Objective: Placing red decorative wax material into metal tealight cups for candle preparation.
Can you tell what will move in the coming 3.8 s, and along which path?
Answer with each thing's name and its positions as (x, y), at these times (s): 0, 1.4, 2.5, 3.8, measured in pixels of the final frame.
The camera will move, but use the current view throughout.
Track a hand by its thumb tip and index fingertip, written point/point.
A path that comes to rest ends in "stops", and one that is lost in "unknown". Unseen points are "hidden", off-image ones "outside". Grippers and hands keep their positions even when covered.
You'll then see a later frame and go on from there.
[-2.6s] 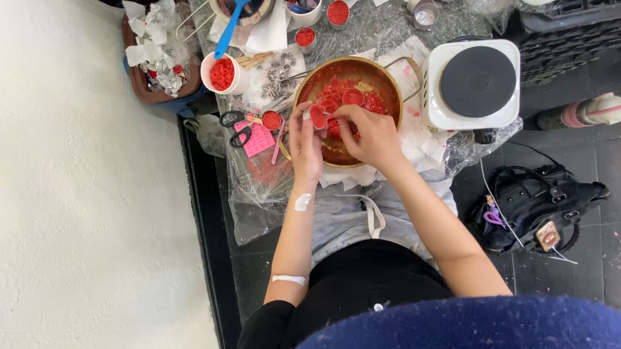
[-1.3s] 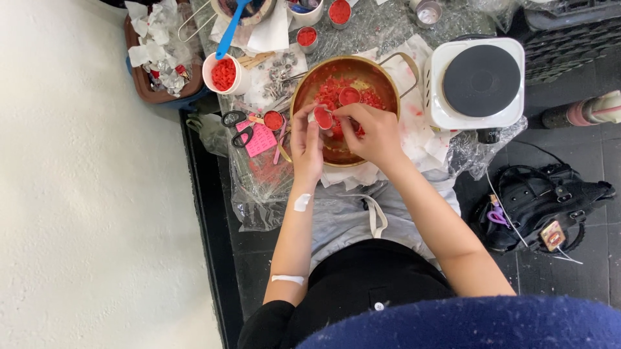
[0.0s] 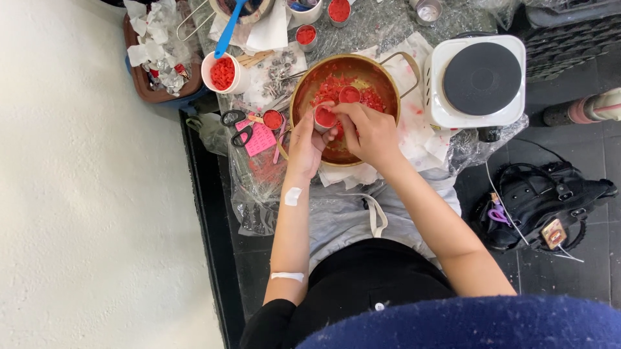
left hand: (307, 114)/(329, 106) (304, 114)/(326, 114) (303, 114)/(328, 124) (319, 118)/(315, 100)

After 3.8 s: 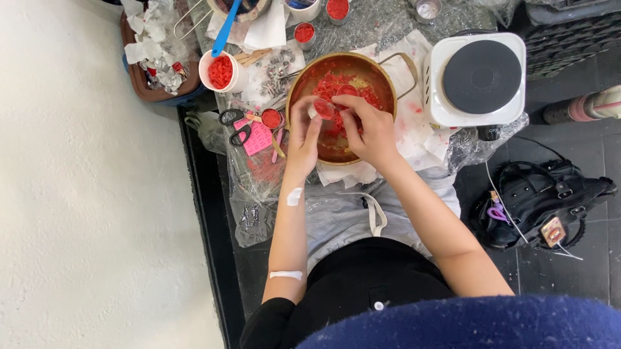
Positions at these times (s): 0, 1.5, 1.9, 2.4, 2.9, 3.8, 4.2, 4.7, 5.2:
metal tealight cup with red wax: (321, 110) (317, 122) (315, 123) (315, 123) (317, 124) (304, 114) (312, 128) (319, 124) (325, 123)
brass pot of red wax pieces: (342, 108) (342, 108) (342, 108) (342, 108) (342, 108) (342, 108) (352, 117) stops
left hand: (318, 116)/(314, 98) (324, 125)/(309, 120) (327, 128)/(306, 122) (328, 132)/(305, 117) (325, 133)/(314, 114) (315, 120)/(298, 104) (323, 135)/(304, 118) (325, 130)/(315, 116) (333, 135)/(319, 110)
right hand: (345, 112)/(338, 99) (333, 122)/(328, 117) (334, 123)/(327, 117) (336, 121)/(329, 117) (334, 122)/(326, 116) (348, 117)/(328, 100) (339, 129)/(338, 117) stops

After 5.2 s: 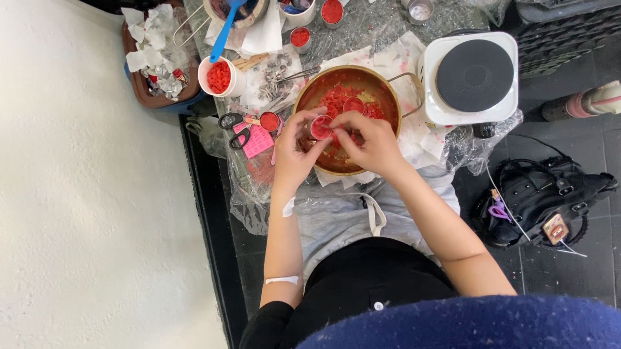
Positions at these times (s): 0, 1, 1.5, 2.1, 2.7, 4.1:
metal tealight cup with red wax: (321, 127) (314, 119) (302, 88) (331, 54) stops
metal tealight cup with red wax: (353, 106) (356, 106) (358, 106) (365, 107) (329, 116) (321, 120)
thin metal pick: (326, 126) (342, 110) (352, 99) (364, 85) hidden (334, 120)
left hand: (330, 139)/(315, 114) (310, 131)/(323, 112) (311, 96)/(296, 74) (337, 74)/(333, 53) (338, 127)/(322, 101) (336, 128)/(328, 105)
right hand: (337, 131)/(336, 125) (350, 116)/(349, 107) (350, 116)/(353, 90) (376, 92)/(354, 92) (364, 106)/(358, 102) (344, 124)/(342, 118)

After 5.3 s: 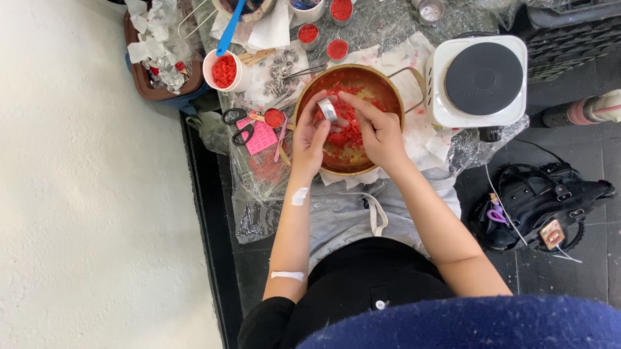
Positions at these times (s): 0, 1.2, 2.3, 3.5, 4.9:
metal tealight cup with red wax: (327, 110) (324, 120) (310, 118) (323, 134) (326, 126)
left hand: (327, 121)/(323, 93) (328, 129)/(325, 107) (292, 116)/(305, 94) (304, 120)/(331, 124) (330, 132)/(331, 112)
right hand: (361, 114)/(345, 94) (341, 133)/(339, 127) (352, 117)/(337, 96) (343, 128)/(340, 123) (343, 133)/(342, 129)

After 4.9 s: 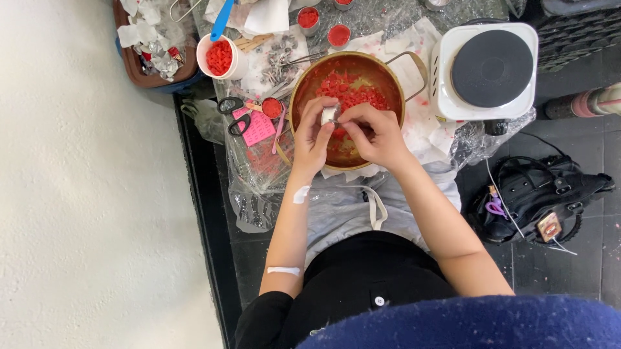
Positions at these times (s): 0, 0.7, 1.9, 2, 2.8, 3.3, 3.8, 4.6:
metal tealight cup with red wax: (328, 115) (326, 123) (325, 130) (324, 131) (323, 131) (328, 123) (320, 119) (332, 115)
thin metal pick: (334, 121) (335, 118) (333, 125) (333, 125) (332, 121) (332, 115) (333, 123) (355, 118)
left hand: (332, 122)/(333, 101) (310, 123)/(333, 106) (306, 114)/(335, 119) (304, 114)/(335, 120) (304, 122)/(333, 120) (322, 126)/(331, 111) (308, 127)/(324, 104) (343, 129)/(328, 101)
right hand: (346, 123)/(345, 119) (346, 122)/(344, 118) (344, 127)/(342, 122) (344, 127)/(342, 123) (347, 125)/(345, 119) (346, 121)/(343, 115) (345, 126)/(344, 121) (343, 117)/(361, 127)

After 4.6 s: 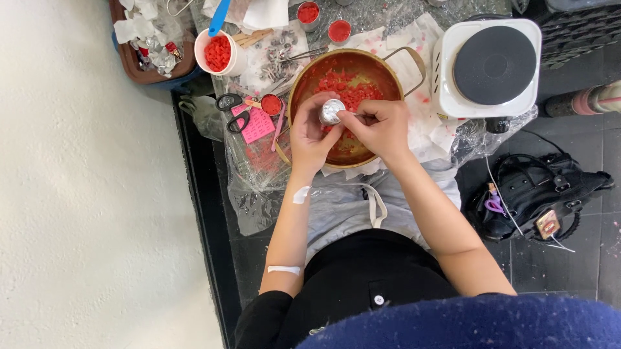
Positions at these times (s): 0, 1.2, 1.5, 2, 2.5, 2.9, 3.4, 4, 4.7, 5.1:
thin metal pick: (355, 114) (352, 99) (353, 101) (357, 85) (354, 84) (357, 77) (351, 89) (334, 100) stops
left hand: (343, 126)/(328, 98) (342, 126)/(325, 102) (338, 126)/(327, 105) (340, 124)/(326, 96) (339, 123)/(326, 95) (341, 123)/(322, 95) (338, 123)/(315, 96) (336, 123)/(317, 95) (337, 128)/(319, 101) (335, 127)/(321, 100)
right hand: (343, 114)/(361, 124) (347, 115)/(337, 107) (338, 128)/(340, 114) (362, 108)/(349, 106) (345, 113)/(345, 105) (361, 97)/(349, 89) (362, 100)/(363, 90) (348, 107)/(345, 99) stops

